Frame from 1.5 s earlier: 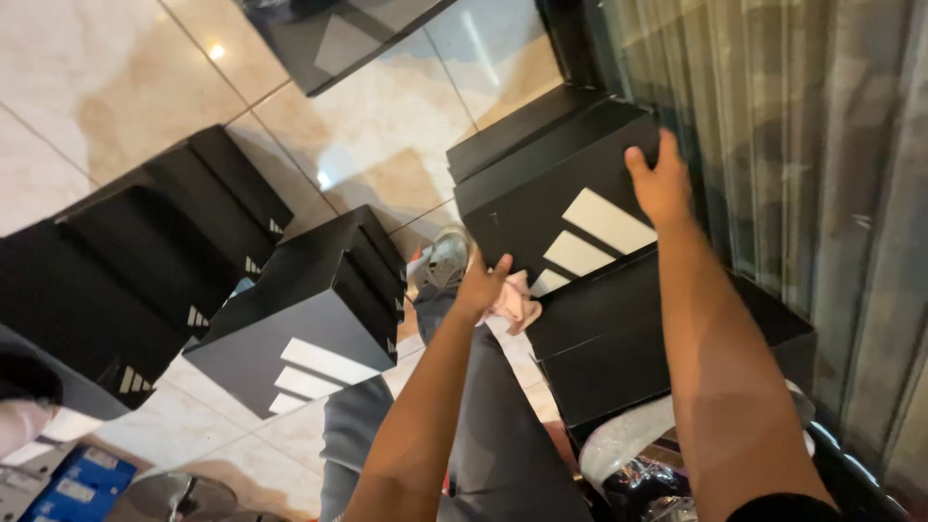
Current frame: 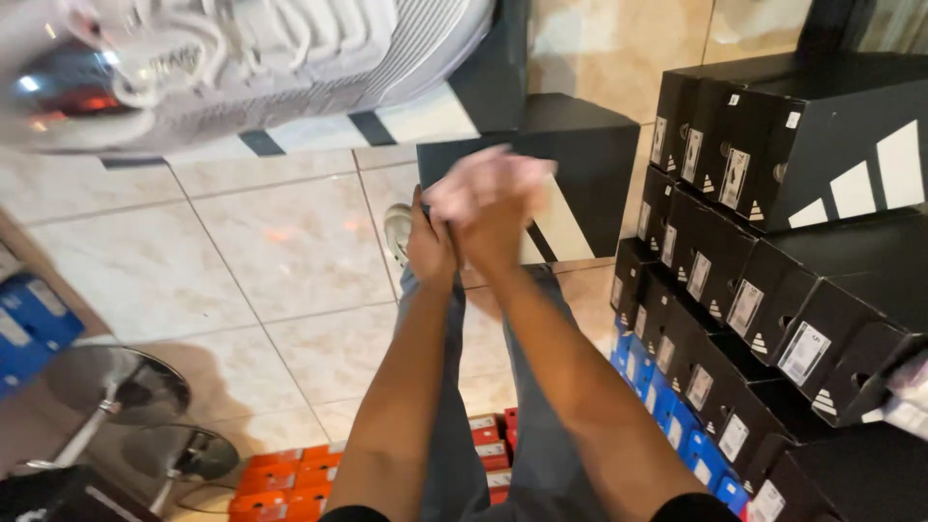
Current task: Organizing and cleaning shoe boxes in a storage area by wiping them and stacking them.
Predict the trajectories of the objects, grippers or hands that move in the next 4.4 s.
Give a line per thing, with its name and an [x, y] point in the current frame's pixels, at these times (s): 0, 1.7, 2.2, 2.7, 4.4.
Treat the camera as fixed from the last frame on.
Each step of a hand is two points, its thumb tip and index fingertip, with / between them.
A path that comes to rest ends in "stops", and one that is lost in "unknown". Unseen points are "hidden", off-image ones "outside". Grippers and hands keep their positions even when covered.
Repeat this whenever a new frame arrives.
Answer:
pink cloth: [490, 183] [502, 240] [626, 178] [469, 278] [456, 307]
black Adidas shoe box: [534, 196] [530, 204] [521, 207] [523, 193] [554, 235]
left hand: [433, 206]/[418, 184] [439, 221]/[429, 197] [462, 219]/[419, 203] [468, 213]/[426, 197] [456, 258]/[448, 261]
right hand: [471, 205]/[490, 180] [480, 262]/[468, 231] [635, 148]/[637, 146] [470, 285]/[461, 278] [597, 240]/[654, 206]

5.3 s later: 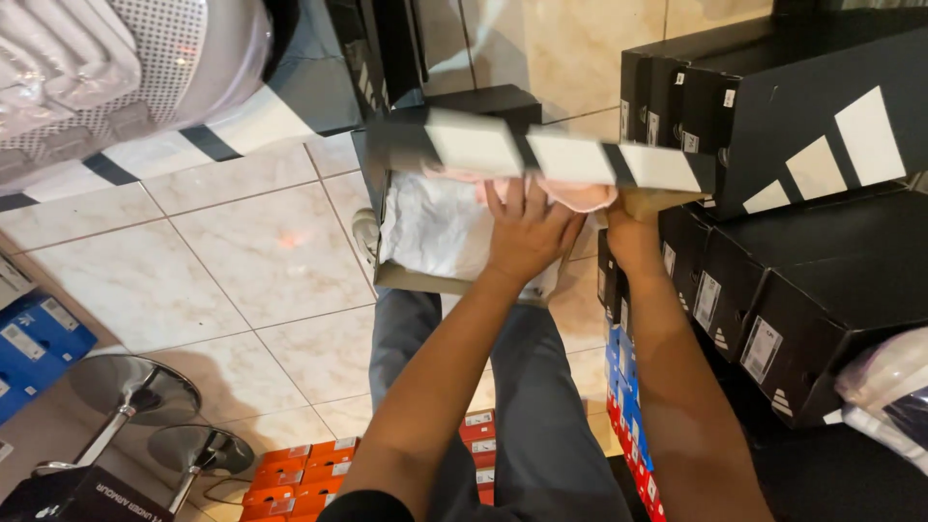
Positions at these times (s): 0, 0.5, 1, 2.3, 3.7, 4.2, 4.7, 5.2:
pink cloth: [558, 193] [600, 162] [601, 176] [301, 326] [755, 267] [759, 269] [615, 234] [492, 192]
black Adidas shoe box: [500, 210] [506, 198] [506, 187] [482, 258] [885, 145] [889, 157] [756, 193] [756, 193]
black Adidas shoe box: [478, 109] [478, 109] [478, 109] [478, 109] [478, 109] [478, 109] [478, 109] [454, 160]
left hand: [582, 211]/[563, 189] [600, 192]/[628, 166] [599, 197]/[627, 175] [341, 263]/[319, 299] [796, 214]/[739, 184] [808, 209]/[743, 185] [598, 199]/[608, 193] [415, 217]/[410, 205]
right hand: [611, 197]/[614, 182] [597, 219]/[609, 200] [589, 234]/[607, 201] [579, 271]/[608, 237] outside outside outside [485, 212]/[500, 182]

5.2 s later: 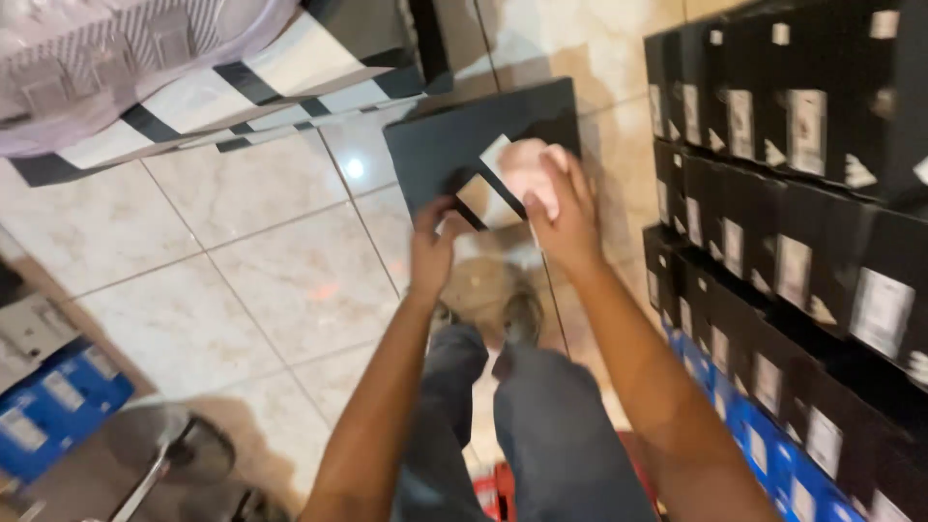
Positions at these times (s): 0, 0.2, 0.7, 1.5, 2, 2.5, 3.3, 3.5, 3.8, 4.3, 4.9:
pink cloth: [529, 171] [531, 144] [535, 116] [508, 122] [541, 118] [568, 127] [504, 203] [456, 228] [495, 226] [418, 151] [389, 297]
black Adidas shoe box: [483, 160] [485, 167] [499, 171] [498, 181] [497, 180] [501, 179] [511, 162] [510, 163] [513, 175] [512, 156] [503, 220]
left hand: [449, 214]/[443, 205] [415, 180]/[391, 156] [416, 182]/[398, 155] [423, 195]/[411, 168] [428, 192]/[414, 166] [425, 193]/[409, 168] [430, 187]/[414, 162] [431, 185]/[414, 159] [428, 195]/[412, 168] [448, 182]/[429, 157] [406, 256]/[397, 264]
right hand: [523, 195]/[537, 159] [499, 173]/[512, 131] [514, 109]/[525, 89] [491, 128]/[491, 111] [511, 153]/[510, 117] [553, 117]/[583, 74] [519, 207]/[501, 196] [457, 228]/[447, 226] [485, 234]/[509, 189] [540, 181]/[601, 133] [577, 211]/[594, 186]

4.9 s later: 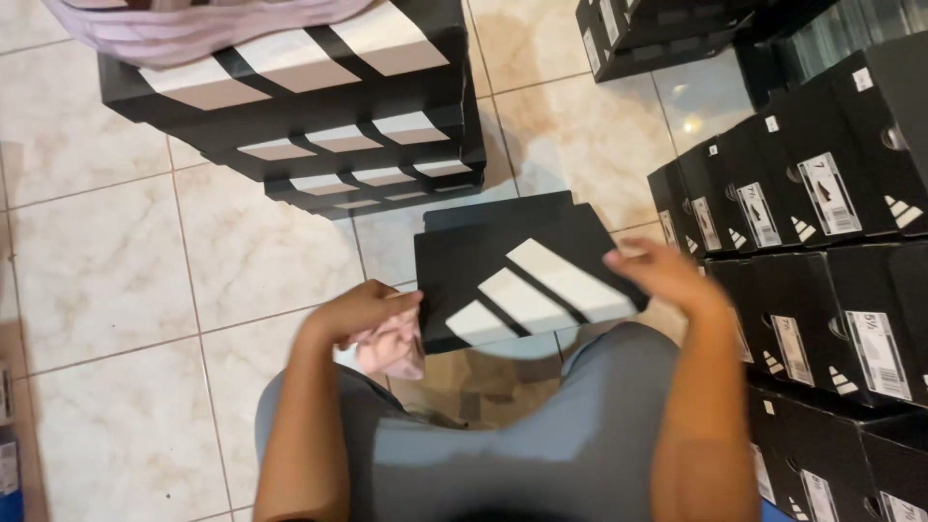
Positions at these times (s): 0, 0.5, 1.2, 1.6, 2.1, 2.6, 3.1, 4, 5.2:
pink cloth: [389, 345] [412, 188] [463, 148] [506, 141] [553, 149] [368, 319] [393, 328] [337, 318] outside
black Adidas shoe box: [525, 278] [511, 221] [510, 211] [503, 211] [506, 211] [509, 257] [489, 268] [512, 231] [651, 267]
left hand: [417, 291]/[404, 313] [431, 216]/[392, 184] [483, 167]/[494, 153] [516, 179]/[519, 170] [559, 179]/[569, 168] [377, 299]/[374, 313] [422, 295]/[393, 290] [374, 297]/[351, 310] [487, 445]/[463, 424]
right hand: [608, 251]/[622, 239] [586, 187]/[611, 153] [593, 195]/[605, 154] [592, 191]/[600, 154] [594, 194]/[599, 159] [627, 184]/[604, 179] [568, 220]/[573, 214] [603, 200]/[595, 194] [811, 296]/[809, 262]

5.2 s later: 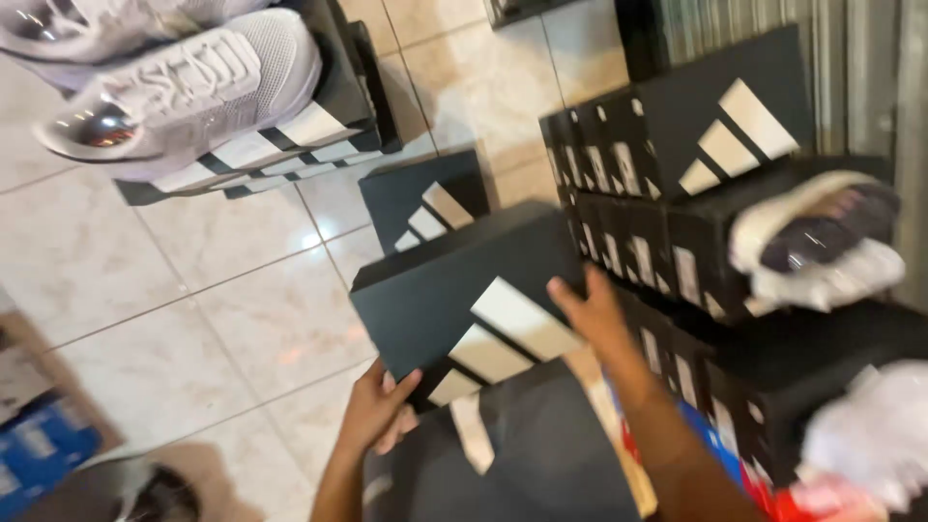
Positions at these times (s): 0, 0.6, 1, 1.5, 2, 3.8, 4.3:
pink cloth: [394, 421] [658, 267] [684, 208] [678, 191] [558, 202] [389, 200] [409, 243]
black Adidas shoe box: [471, 307] [776, 116] [779, 110] [786, 107] [782, 95] hidden hidden
left hand: [413, 383]/[403, 370] [686, 216]/[641, 212] [716, 181]/[667, 171] [712, 159]/[653, 138] [541, 208]/[535, 191] [375, 227]/[364, 218] [376, 228]/[366, 218]
right hand: [554, 294]/[565, 268] [856, 83]/[852, 76] [836, 92]/[839, 95] [848, 89]/[831, 95] [787, 58]/[817, 9] [376, 196]/[379, 195] [404, 256]/[390, 235]

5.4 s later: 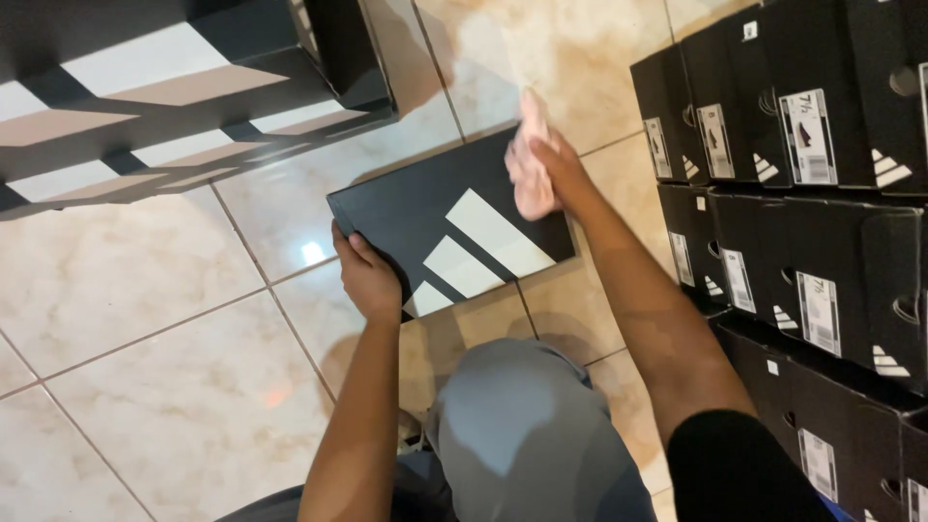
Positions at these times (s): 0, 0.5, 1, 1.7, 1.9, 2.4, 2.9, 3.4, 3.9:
pink cloth: [529, 162] [568, 220] [520, 252] [571, 252] [616, 250] [578, 289] [641, 196] [617, 273] [509, 278]
black Adidas shoe box: [452, 225] [468, 207] [496, 169] [484, 163] [533, 181] [560, 173] [550, 175] [558, 194] [550, 163]
left hand: [357, 236]/[338, 221] [387, 249]/[356, 232] [438, 221]/[406, 201] [474, 240]/[427, 218] [542, 286]/[498, 260] [523, 210]/[503, 157] [517, 211]/[494, 163] [513, 197]/[498, 123] [510, 231]/[460, 150]
right hand: [527, 147]/[533, 129] [583, 197]/[613, 196] [525, 234]/[556, 223] [580, 227]/[589, 212] [650, 233]/[641, 224] [588, 277]/[612, 267] [666, 183]/[665, 175] [660, 263]/[635, 263] [526, 264]/[512, 274]

